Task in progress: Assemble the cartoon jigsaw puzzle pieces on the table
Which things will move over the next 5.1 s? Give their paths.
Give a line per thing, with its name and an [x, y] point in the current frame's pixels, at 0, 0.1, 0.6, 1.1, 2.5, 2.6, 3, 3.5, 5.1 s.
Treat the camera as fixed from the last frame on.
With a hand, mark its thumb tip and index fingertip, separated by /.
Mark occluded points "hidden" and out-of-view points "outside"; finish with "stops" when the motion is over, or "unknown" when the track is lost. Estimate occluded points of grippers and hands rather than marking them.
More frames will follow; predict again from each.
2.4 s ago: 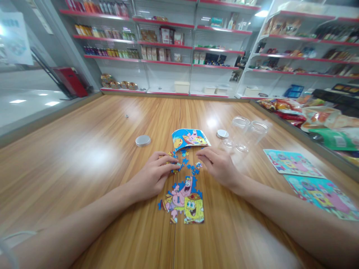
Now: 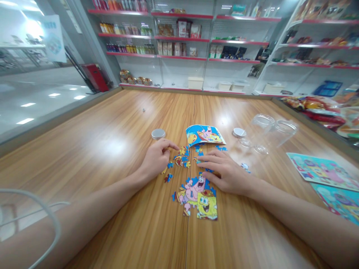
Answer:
yellow patterned puzzle piece: [195, 159] [195, 159] [196, 161] [202, 172] hidden hidden hidden hidden hidden
left hand: [168, 151]/[177, 150] [173, 152]/[182, 152] [186, 169]/[197, 166] [189, 187]/[204, 187] [191, 189]/[200, 190] [191, 189]/[201, 189] [191, 189]/[202, 189] [189, 194]/[204, 187] [180, 219]/[182, 209]
right hand: [204, 175]/[198, 168] [204, 175]/[197, 167] [206, 166]/[202, 162] [204, 166]/[204, 167] [200, 196]/[201, 194] [198, 201]/[203, 198] [200, 209]/[196, 206] [203, 208]/[195, 207] [207, 203]/[200, 204]

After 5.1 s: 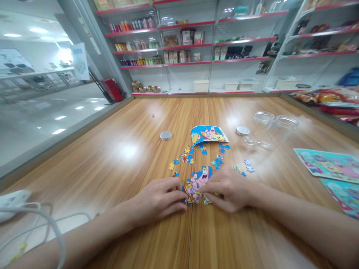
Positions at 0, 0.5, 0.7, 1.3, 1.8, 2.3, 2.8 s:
left hand: [185, 207]/[187, 199] [175, 187]/[179, 186] [175, 182]/[181, 182] [177, 188]/[187, 185] [177, 189]/[188, 185] [178, 190]/[189, 187] [182, 190]/[189, 193]
right hand: [209, 194]/[204, 196] [210, 194]/[204, 197] [209, 193]/[203, 196] [209, 193]/[199, 195] [209, 194]/[201, 196] [209, 194]/[200, 196] [208, 196]/[214, 200]

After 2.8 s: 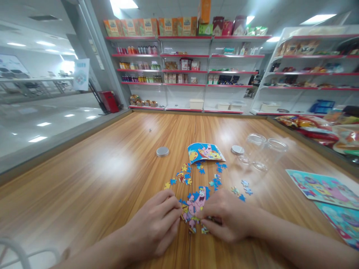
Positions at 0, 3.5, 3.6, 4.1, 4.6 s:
left hand: [179, 218]/[186, 221] [194, 133]/[198, 121] [191, 145]/[199, 131] [174, 162]/[178, 167] [186, 196]/[191, 202]

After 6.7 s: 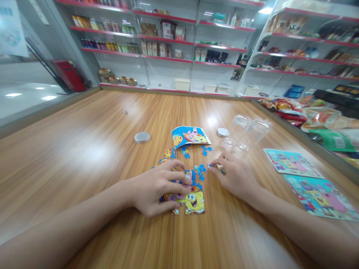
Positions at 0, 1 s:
blue and pink puzzle piece: [210, 166] [190, 210]
right hand: [212, 167]/[213, 166] [202, 215]/[195, 209]

